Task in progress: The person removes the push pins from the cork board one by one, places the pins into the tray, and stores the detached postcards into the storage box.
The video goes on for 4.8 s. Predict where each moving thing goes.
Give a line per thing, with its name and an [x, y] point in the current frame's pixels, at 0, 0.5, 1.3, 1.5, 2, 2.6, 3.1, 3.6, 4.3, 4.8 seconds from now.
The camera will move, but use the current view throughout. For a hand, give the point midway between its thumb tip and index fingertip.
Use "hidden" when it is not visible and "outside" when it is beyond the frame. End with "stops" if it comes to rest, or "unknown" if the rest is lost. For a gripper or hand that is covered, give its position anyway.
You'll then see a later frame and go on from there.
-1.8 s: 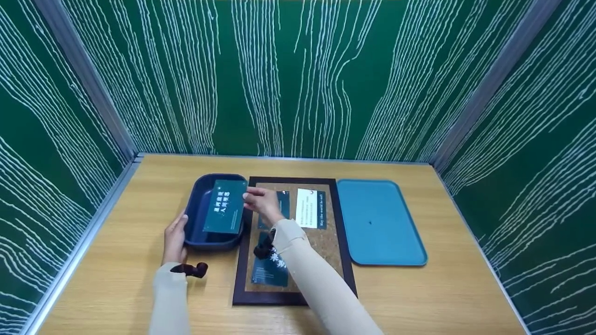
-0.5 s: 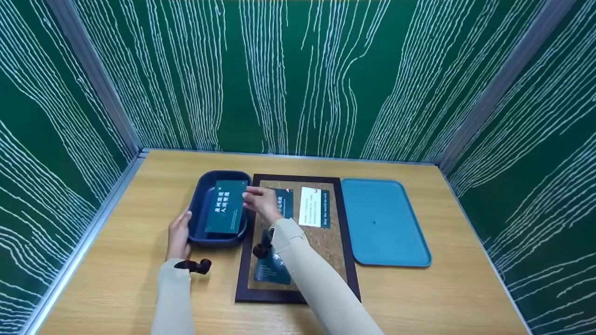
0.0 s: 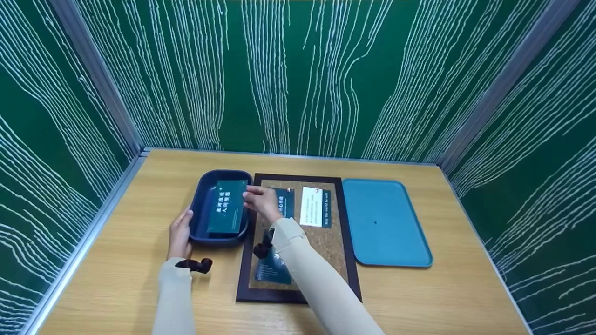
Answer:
dark green postcard with two lines of small white Chinese text: [226, 207] [226, 206] [225, 219] stops
left hand: [203, 206] [203, 205] [205, 205] [204, 205] [203, 206] [204, 206] [201, 195] [234, 194] [279, 223] [290, 236]
right hand: [257, 189] [256, 188] [254, 195] [252, 197] [254, 198] [265, 197] [278, 199] [287, 205] [294, 217] [295, 226]

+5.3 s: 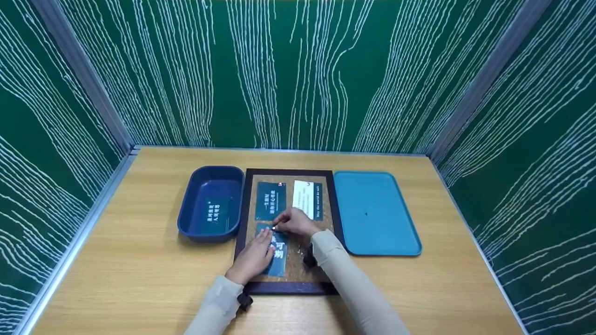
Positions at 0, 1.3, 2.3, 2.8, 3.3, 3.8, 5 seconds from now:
small white push pin: [274, 228] [273, 229] [274, 229] [274, 228] [275, 228] [277, 225] [302, 212]
right hand: [287, 224] [283, 226] [284, 226] [283, 226] [285, 224] [287, 222] [313, 211]

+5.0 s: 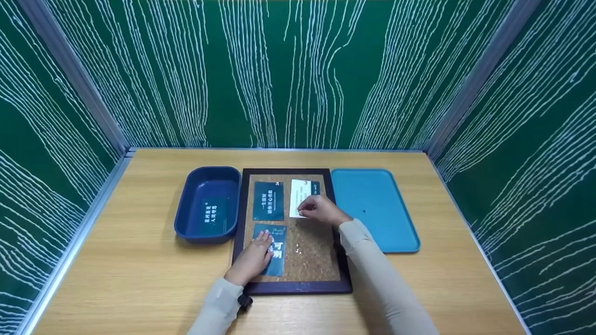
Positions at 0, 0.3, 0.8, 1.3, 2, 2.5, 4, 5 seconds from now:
small white push pin: [300, 211] [308, 208] [324, 207] [339, 206] [358, 204] [366, 204] [374, 203] [371, 204]
right hand: [311, 210] [320, 208] [335, 205] [350, 204] [368, 202] [376, 202] [384, 200] [382, 202]

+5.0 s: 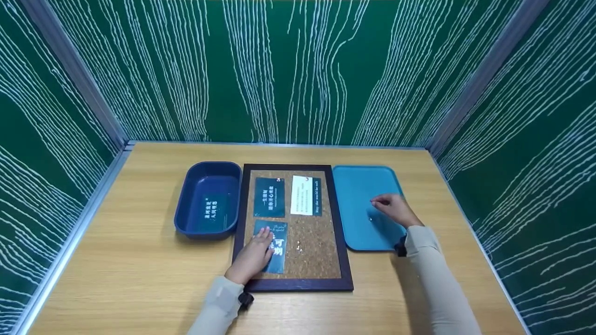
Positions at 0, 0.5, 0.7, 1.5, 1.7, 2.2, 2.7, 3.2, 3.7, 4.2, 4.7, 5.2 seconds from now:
right hand: [384, 200] [380, 198] [382, 196] [357, 200] [348, 203] [327, 213] [312, 222] [305, 226] stops

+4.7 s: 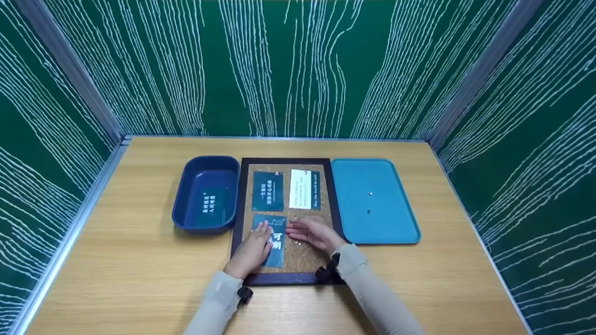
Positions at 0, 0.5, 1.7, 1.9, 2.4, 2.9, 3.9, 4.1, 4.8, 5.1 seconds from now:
right hand: [304, 220] [302, 221] [293, 223] [294, 226] stops

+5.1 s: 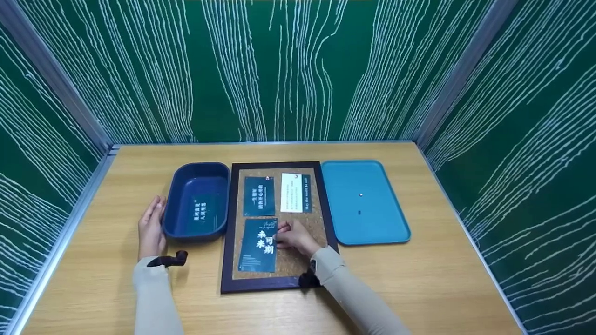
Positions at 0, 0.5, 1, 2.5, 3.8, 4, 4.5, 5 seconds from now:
teal postcard with four large white Chinese characters: [258, 245] [259, 245] [258, 246] [254, 235] [234, 213] [226, 209] [217, 203] [211, 198]
right hand: [289, 232] [289, 232] [288, 232] [283, 221] [264, 198] [257, 193] [248, 187] [242, 184]

